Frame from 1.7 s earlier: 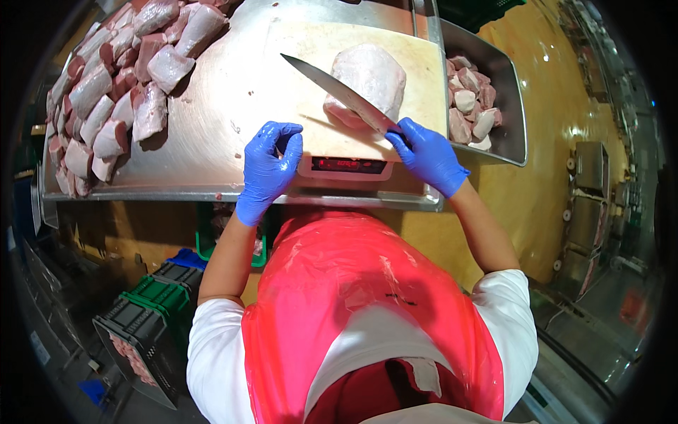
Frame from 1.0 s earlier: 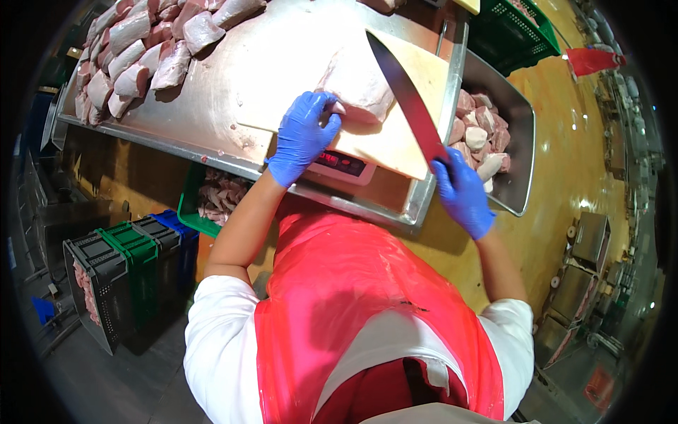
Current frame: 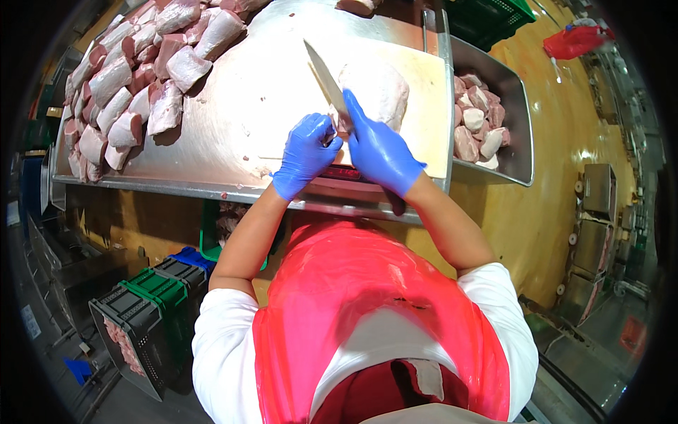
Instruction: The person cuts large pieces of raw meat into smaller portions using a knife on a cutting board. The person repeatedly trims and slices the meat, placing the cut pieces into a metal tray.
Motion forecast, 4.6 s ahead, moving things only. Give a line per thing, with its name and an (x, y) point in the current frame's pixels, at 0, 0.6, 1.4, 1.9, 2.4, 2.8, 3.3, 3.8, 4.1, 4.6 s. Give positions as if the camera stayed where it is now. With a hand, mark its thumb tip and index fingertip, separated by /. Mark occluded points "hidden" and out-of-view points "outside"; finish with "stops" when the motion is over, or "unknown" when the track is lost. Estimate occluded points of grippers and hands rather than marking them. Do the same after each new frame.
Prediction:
large black-handled knife: (341, 106) (417, 160) (348, 119) (373, 157) (421, 102) (417, 154) (525, 148) (457, 130) (411, 111) (376, 76)
rounded pork chunk with white fat: (373, 95) (367, 96) (367, 96) (367, 96) (367, 96) (367, 98) (488, 105) hidden hidden hidden
oblong pork loin chunk: (188, 67) (188, 67) (188, 67) (188, 67) (188, 67) (188, 67) (188, 67) (189, 67) (190, 89) (343, 102)
thin fatty pork strip: hidden (297, 124) (319, 126) (321, 129) (246, 235) hidden hidden hidden hidden hidden
left hand: (336, 135)/(326, 135) (266, 134)/(264, 135) (315, 135)/(314, 125) (317, 137)/(313, 130) (252, 239)/(247, 234) (377, 60)/(367, 68) (463, 128)/(464, 122) (211, 61)/(180, 58) (192, 83)/(189, 74) (308, 78)/(311, 66)
right hand: (353, 132)/(349, 88) (447, 207)/(444, 170) (366, 160)/(367, 145) (385, 192)/(392, 181) (419, 114)/(419, 115) (416, 162)/(405, 161) (525, 141)/(520, 138) (452, 139)/(443, 140) (408, 132)/(410, 142) (369, 95)/(366, 99)

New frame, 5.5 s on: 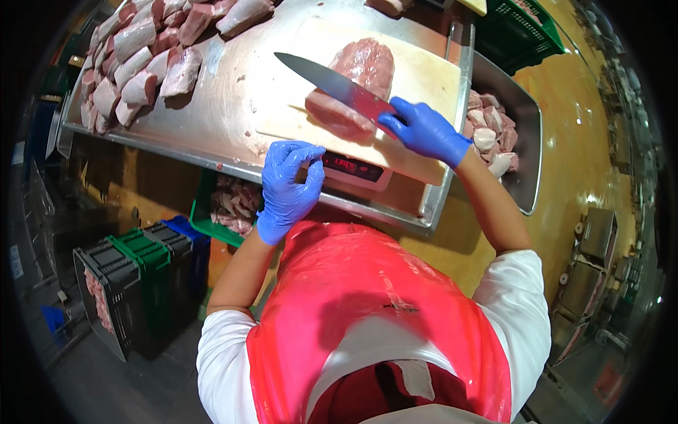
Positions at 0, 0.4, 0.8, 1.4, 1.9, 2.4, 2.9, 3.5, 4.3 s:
large black-handled knife: (358, 99) (400, 124) (367, 70) (362, 99) (448, 158) (340, 104) (355, 68) (370, 172) (447, 159)
oblong pork loin chunk: (352, 87) (352, 87) (362, 81) (363, 76) (361, 80) (366, 77) (368, 77) (375, 85) (375, 85)
curled pork trimming: hidden hidden hidden hidden hidden hidden (319, 89) (329, 42) hidden
left hand: (315, 159)/(322, 148) (321, 147)/(316, 130) (335, 68)/(341, 59) (348, 114)/(344, 106) (335, 108)/(327, 90) (323, 106)/(319, 105) (311, 85)/(304, 89) (322, 15)/(319, 18) (308, 129)/(313, 119)
right hand: (379, 119)/(390, 113) (430, 146)/(438, 140) (363, 80)/(364, 83) (374, 133)/(385, 129) (469, 193)/(472, 186) (358, 148)/(355, 104) (341, 80)/(374, 58) (398, 251)/(384, 197) (435, 176)/(441, 165)

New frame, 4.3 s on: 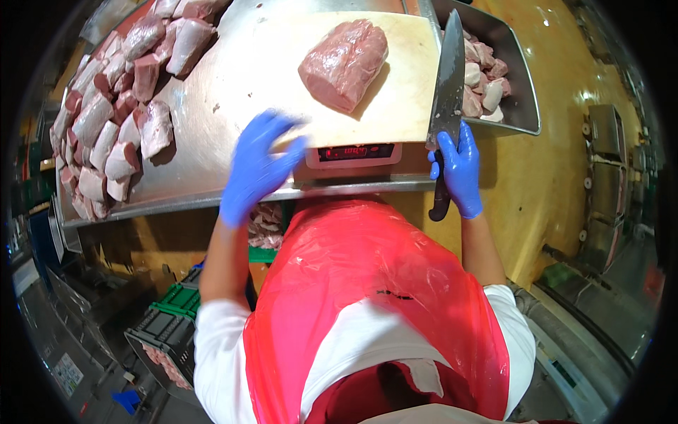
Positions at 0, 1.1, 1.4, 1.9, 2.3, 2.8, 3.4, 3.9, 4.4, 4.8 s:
large black-handled knife: (446, 111) (369, 106) (426, 169) (437, 132) (445, 138) (371, 62) (396, 57) (421, 69) (356, 88) (401, 145)
oblong pork loin chunk: (343, 65) (307, 79) (302, 76) (284, 72) (302, 77) (298, 72) (344, 91) (354, 68) stops
left hand: (299, 137)/(300, 125) (336, 81)/(316, 45) (318, 68)/(297, 34) (348, 74)/(347, 70) (196, 135)/(191, 131) (263, 74)/(266, 58) (301, 113)/(301, 101) (343, 130)/(352, 99) (337, 102)/(337, 95) (326, 100)/(324, 95)
right hand: (441, 132)/(442, 119) (384, 128)/(380, 90) (441, 189)/(428, 143) (446, 153)/(439, 120) (447, 153)/(450, 122) (371, 64)/(361, 67) (393, 65)/(390, 62) (417, 78)/(409, 80) (382, 122)/(372, 79) (435, 182)/(421, 144)

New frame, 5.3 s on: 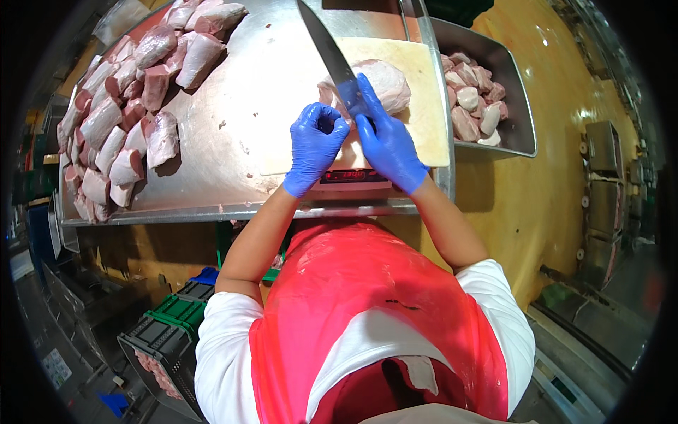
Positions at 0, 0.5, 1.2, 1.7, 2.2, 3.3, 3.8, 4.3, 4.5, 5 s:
large black-handled knife: (347, 87) (397, 169) (389, 163) (361, 148) (334, 82) (440, 87) (444, 113) (494, 115) (453, 82) (330, 63)
oblong pork loin chunk: (368, 91) (365, 96) (375, 97) (375, 97) (375, 97) (375, 97) (427, 76) hidden hidden hidden
broad flat pork loin chunk: (161, 139) (161, 139) (161, 139) (161, 139) (161, 139) (161, 139) (161, 139) (163, 139) (156, 141) (272, 91)
small pink pork slice: hidden (332, 119) (312, 106) (323, 104) (328, 99) (231, 232) hidden hidden hidden hidden
left hand: (342, 119)/(336, 120) (324, 127)/(316, 127) (305, 111)/(304, 93) (313, 111)/(312, 103) (326, 119)/(322, 114) (203, 202)/(198, 198) (388, 48)/(402, 59) (183, 138)/(158, 121) (157, 125)/(155, 122) (253, 93)/(273, 78)
right hand: (362, 122)/(364, 80) (435, 224)/(418, 180) (399, 209)/(408, 163) (382, 194)/(377, 148) (344, 123)/(348, 76) (438, 87)/(431, 89) (442, 108)/(433, 104) (494, 104)/(480, 100) (455, 79)/(438, 75) (330, 78)/(323, 78)

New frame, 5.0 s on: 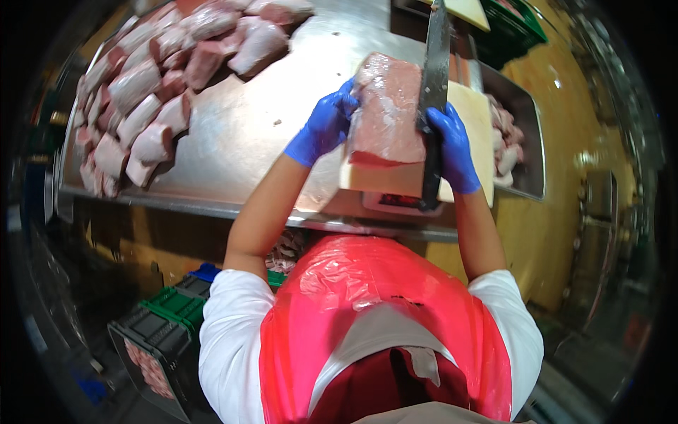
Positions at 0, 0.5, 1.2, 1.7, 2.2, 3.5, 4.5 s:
large black-handled knife: (432, 101) (453, 161) (440, 163) (477, 151) (451, 184) (442, 148) (425, 156)
broad flat pork loin chunk: (387, 110) (455, 140) (442, 134) (437, 130) stops
left hand: (344, 101)/(364, 92) (414, 148)/(423, 134) (403, 189)/(415, 180) (420, 153)/(414, 143) (389, 158)/(383, 159) (400, 182)/(406, 170) (376, 168)/(379, 161)
right hand: (430, 114)/(421, 111) (458, 190)/(458, 187) (460, 186)/(465, 181) (477, 185)/(478, 181) (480, 209)/(482, 203) (451, 190)/(452, 184) (436, 194)/(438, 196)

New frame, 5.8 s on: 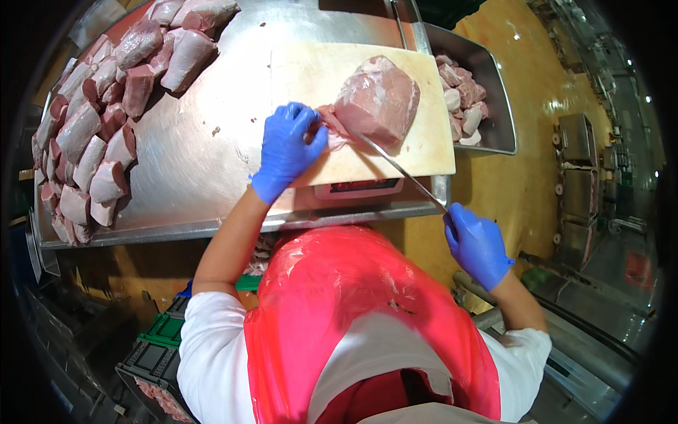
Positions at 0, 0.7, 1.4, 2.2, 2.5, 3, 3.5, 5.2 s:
large black-handled knife: (411, 178) (403, 183) (422, 68) (351, 106) (358, 128) (395, 161) (405, 125) (358, 131)
broad flat pork loin chunk: (377, 101) (380, 101) (378, 103) (384, 117) (380, 108) (391, 116) (380, 118) (382, 110)
ragged pork trimming: (332, 127) (320, 97) (235, 241) hidden hidden hidden hidden hidden
left hand: (322, 131)/(316, 124) (307, 94)/(307, 83) (222, 251)/(204, 241) (417, 97)/(422, 65) (388, 104)/(396, 80) (347, 79)/(345, 55) (355, 143)/(352, 132) (346, 159)/(347, 155)
right hand: (445, 221)/(451, 218) (432, 228)/(434, 222) (416, 69)/(407, 70) (371, 140)/(376, 135) (379, 157)/(385, 153) (425, 193)/(429, 188) (415, 159)/(417, 158) (393, 164)/(398, 154)

